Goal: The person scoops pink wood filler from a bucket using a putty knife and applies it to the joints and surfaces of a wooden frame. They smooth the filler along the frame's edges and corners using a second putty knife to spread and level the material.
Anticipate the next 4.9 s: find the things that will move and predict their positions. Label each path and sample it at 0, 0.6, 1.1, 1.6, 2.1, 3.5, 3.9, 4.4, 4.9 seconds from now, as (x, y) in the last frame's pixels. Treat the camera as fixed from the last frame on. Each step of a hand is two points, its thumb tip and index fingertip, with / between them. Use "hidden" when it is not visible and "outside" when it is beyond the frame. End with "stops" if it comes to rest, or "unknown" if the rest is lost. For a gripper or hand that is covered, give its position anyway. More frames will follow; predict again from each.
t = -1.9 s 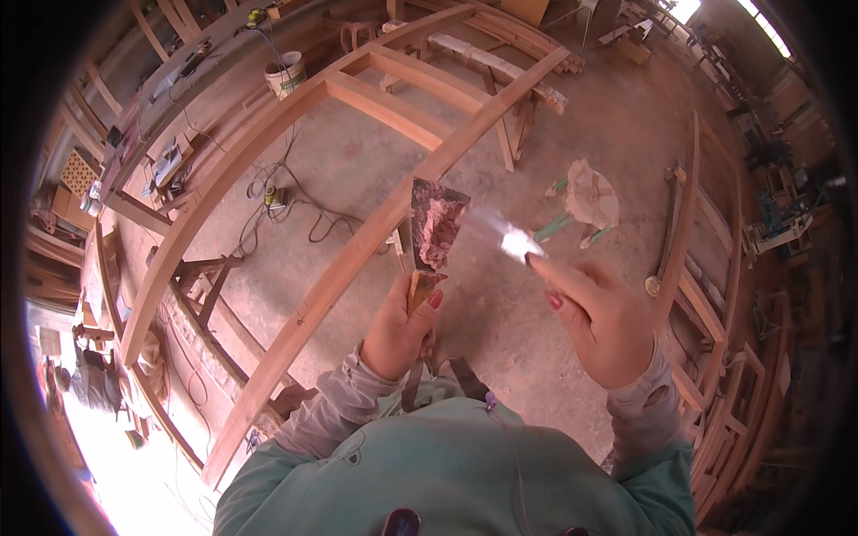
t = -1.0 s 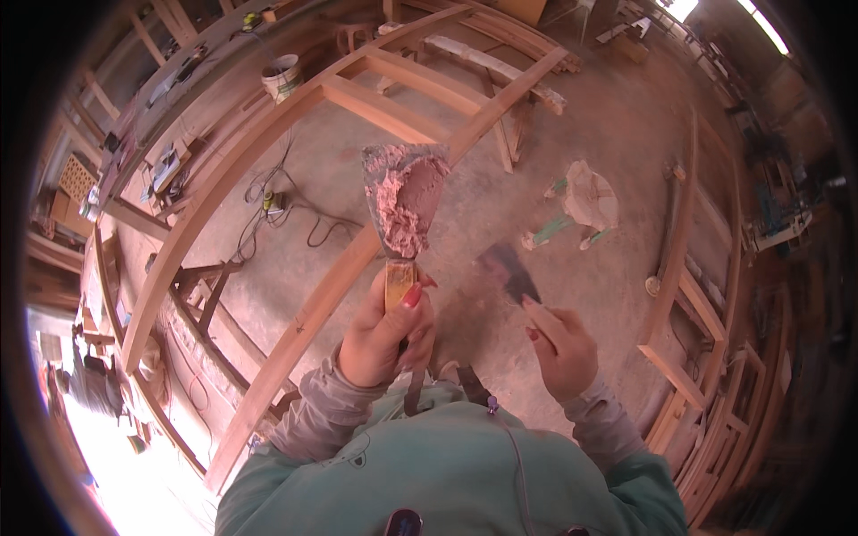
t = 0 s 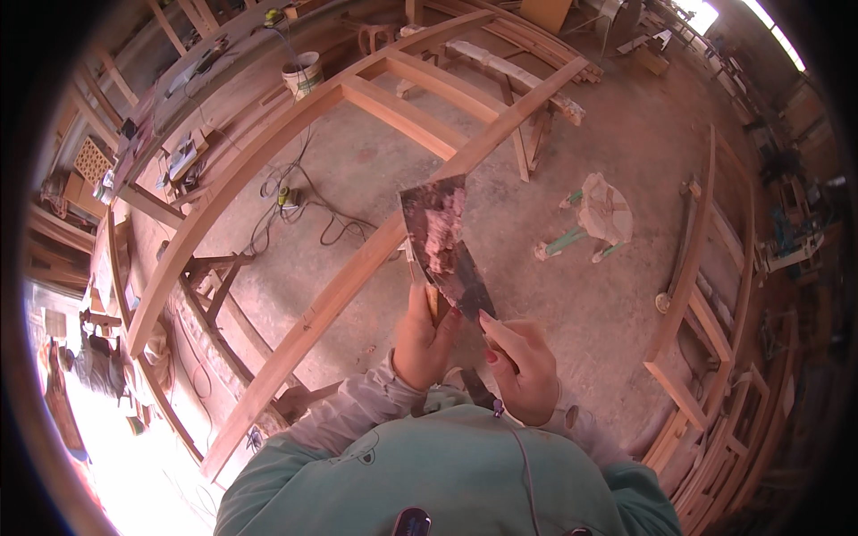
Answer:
wide putty knife with yellow handle: (433, 249) (453, 262) (467, 274) (428, 232) (436, 239) (453, 261) (458, 253) (434, 230) (435, 239)
narrow putty knife with wooden handle: (475, 297) (553, 262) (507, 259) (496, 308) (483, 326) (493, 281) (521, 271) (500, 302) (468, 313)
left hand: (457, 311)/(449, 284) (463, 317)/(461, 307) (473, 326)/(475, 319) (426, 290)/(441, 285) (432, 301)/(453, 296) (442, 302)/(454, 314) (437, 285)/(460, 299) (419, 271)/(449, 283) (425, 311)/(449, 292)
right hand: (491, 352)/(486, 318) (564, 298)/(577, 260) (529, 313)/(506, 274) (524, 347)/(501, 314) (505, 355)/(474, 344) (510, 336)/(504, 297) (527, 319)/(524, 277) (513, 331)/(512, 301) (496, 332)/(460, 332)

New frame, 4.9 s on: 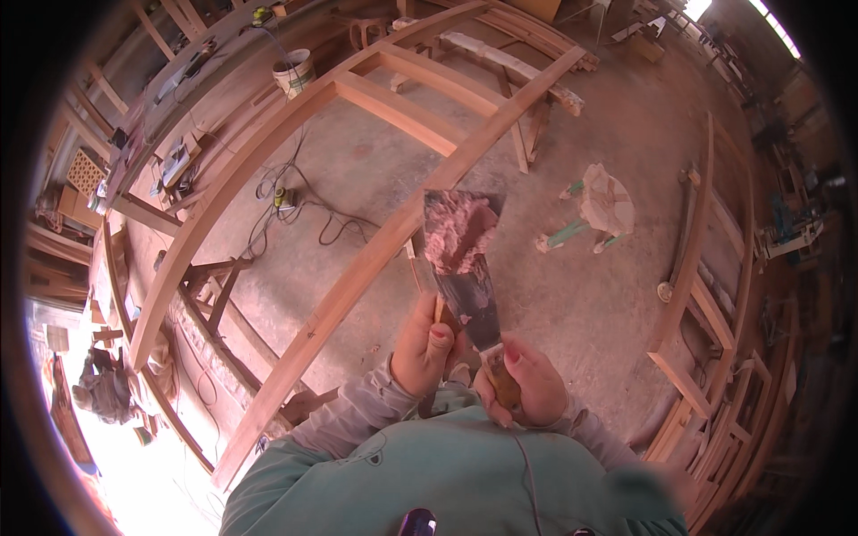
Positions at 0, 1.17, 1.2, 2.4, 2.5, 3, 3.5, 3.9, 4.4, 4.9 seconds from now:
wide putty knife with yellow handle: (446, 251) (446, 270) (444, 270) (453, 253) (460, 264) (460, 256) (453, 261) (456, 255) (463, 260) (465, 270)
narrow putty knife with wooden handle: (483, 326) (494, 277) (490, 280) (493, 318) (502, 307) (553, 277) (500, 287) (512, 296) (537, 295) (505, 265)
left hand: (441, 329)/(461, 304) (422, 317)/(461, 314) (421, 315)/(461, 314) (452, 329)/(449, 295) (456, 339)/(453, 305) (448, 318)/(455, 297) (442, 316)/(463, 306) (428, 294)/(462, 298) (415, 281)/(470, 309) (429, 291)/(474, 319)
right hand: (512, 344)/(475, 344) (513, 328)/(502, 292) (507, 331)/(498, 295) (520, 337)/(487, 328) (531, 325)/(496, 314) (578, 315)/(568, 290) (511, 339)/(498, 299) (534, 348)/(520, 301) (565, 321)/(531, 290) (519, 313)/(515, 273)

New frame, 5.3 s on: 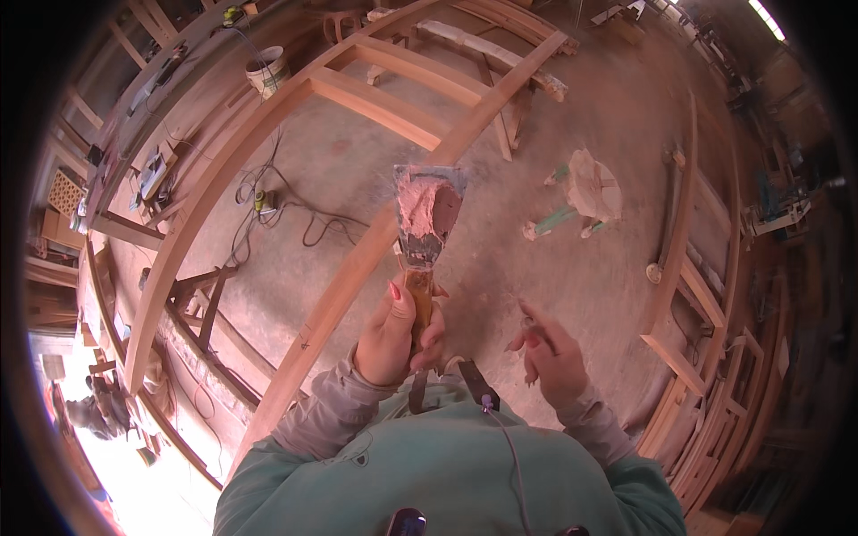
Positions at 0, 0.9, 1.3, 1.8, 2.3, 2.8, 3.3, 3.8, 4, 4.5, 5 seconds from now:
wide putty knife with yellow handle: (422, 245) (389, 250) (456, 195) (488, 150) (403, 180) (381, 206) (429, 200) (442, 216) (439, 223) (435, 234) (434, 232)
narrow putty knife with wooden handle: (523, 311) (491, 239) (522, 186) (559, 145) (527, 149) (502, 135) (507, 115) (482, 128) stops
left hand: (395, 280)/(443, 296) (380, 288)/(407, 299) (456, 225)/(465, 239) (486, 163)/(507, 180) (425, 190)/(429, 194) (404, 209)/(413, 215) (453, 201)/(461, 200) (468, 215)/(475, 214) (464, 222)/(473, 222) (460, 232)/(469, 232) (460, 231)/(470, 231)
right hand: (530, 334)/(519, 303) (523, 286)/(507, 252) (557, 223)/(535, 193) (585, 152)/(563, 152) (553, 155)/(539, 149) (523, 139)/(507, 132) (529, 116)/(512, 112) (509, 129)/(489, 126) (507, 132)/(488, 132) stops

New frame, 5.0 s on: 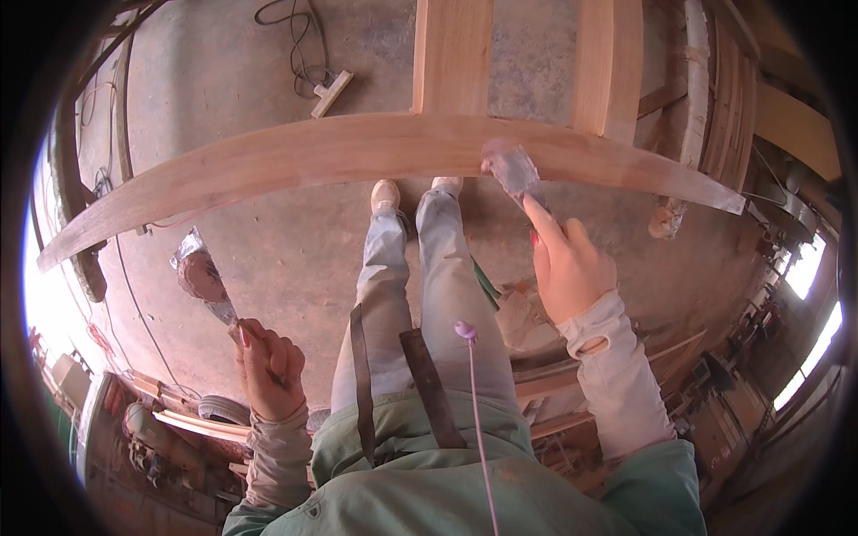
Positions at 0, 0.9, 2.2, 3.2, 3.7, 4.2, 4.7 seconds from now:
wide putty knife with yellow handle: (210, 291) (215, 298) (220, 310) (233, 317) (234, 320) (249, 318) (254, 321)
narrow putty knife with wooden handle: (520, 184) (502, 170) (463, 157) (429, 173) (462, 181) (286, 158) (299, 139)
left hand: (240, 331)/(261, 333) (245, 337)/(261, 336) (247, 342)/(262, 344) (255, 348)/(270, 349) (255, 349)/(273, 351) (269, 341)/(285, 343) (277, 339)/(291, 339)
right hand: (539, 250)/(528, 211) (536, 225)/(510, 184) (498, 190)/(479, 161) (476, 223)/(444, 191) (497, 226)/(466, 190) (336, 184)/(293, 172) (338, 150)/(310, 136)

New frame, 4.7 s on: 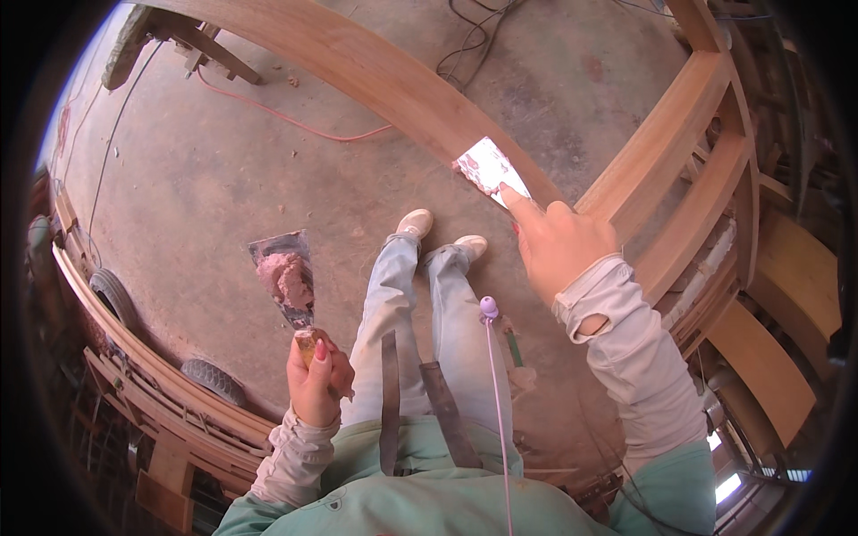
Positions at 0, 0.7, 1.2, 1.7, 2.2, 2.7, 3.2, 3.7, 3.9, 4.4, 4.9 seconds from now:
wide putty knife with yellow handle: (294, 300) (284, 296) (295, 295) (297, 294) (298, 305) (398, 290) (456, 297) (462, 296) (457, 293) (438, 294) (413, 292)
narrow putty knife with wooden handle: (501, 182) (500, 229) (517, 206) (572, 271) (572, 345) (600, 350) (606, 344) (633, 335) (613, 345) (604, 332) (599, 332)
left hand: (319, 340)/(329, 345) (308, 342)/(320, 345) (322, 345)/(336, 350) (318, 363)/(327, 362) (312, 383)/(324, 379) (396, 362)/(391, 361) (449, 364)/(440, 362) (456, 369)/(441, 360) (451, 366)/(436, 360) (438, 363)/(427, 357) (419, 367)/(408, 355)
right hand: (532, 229)/(514, 192) (520, 272)/(507, 234) (535, 270)/(526, 223) (572, 327)/(572, 286) (569, 389)/(575, 359) (583, 392)/(597, 368) (589, 373)/(608, 348) (621, 370)/(628, 346) (606, 379)/(610, 354) (590, 372)/(603, 342) (583, 368)/(602, 337)

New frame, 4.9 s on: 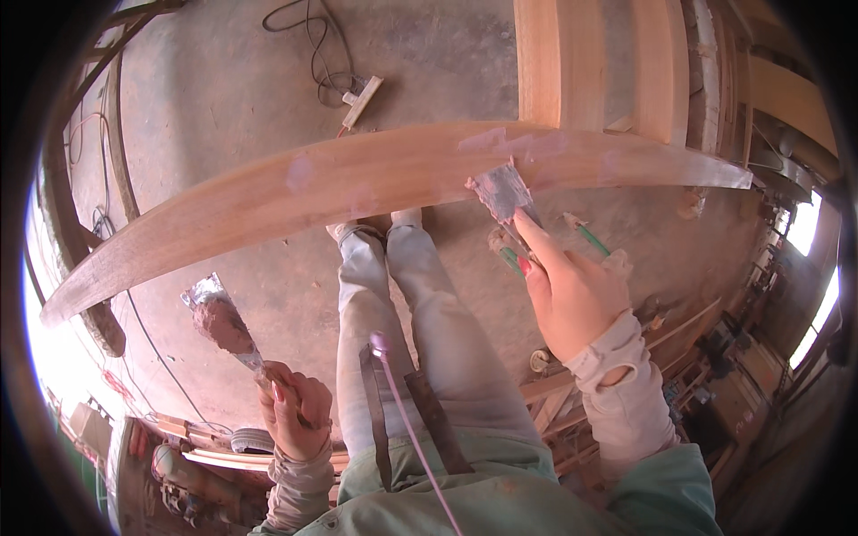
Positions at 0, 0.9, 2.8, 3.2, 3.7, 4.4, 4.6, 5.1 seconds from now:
wide putty knife with yellow handle: (236, 339) (220, 336) (318, 344) (273, 356) (162, 383) (159, 383) (158, 383) (142, 344)
narrow putty knife with wooden handle: (513, 206) (480, 170) (509, 253) (399, 252) (233, 237) (192, 241) (228, 256) (117, 305)
left hand: (275, 388)/(290, 378) (256, 383)/(273, 376) (349, 386)/(357, 383) (296, 393)/(307, 391) (178, 406)/(187, 406) unknown
right hand: (531, 264)/(523, 208) (504, 245)/(494, 192) (529, 309)/(522, 265) (432, 311)/(412, 263) (265, 298)/(234, 258) (210, 295)/(205, 248) (245, 305)/(246, 259) (146, 353)/(114, 320)

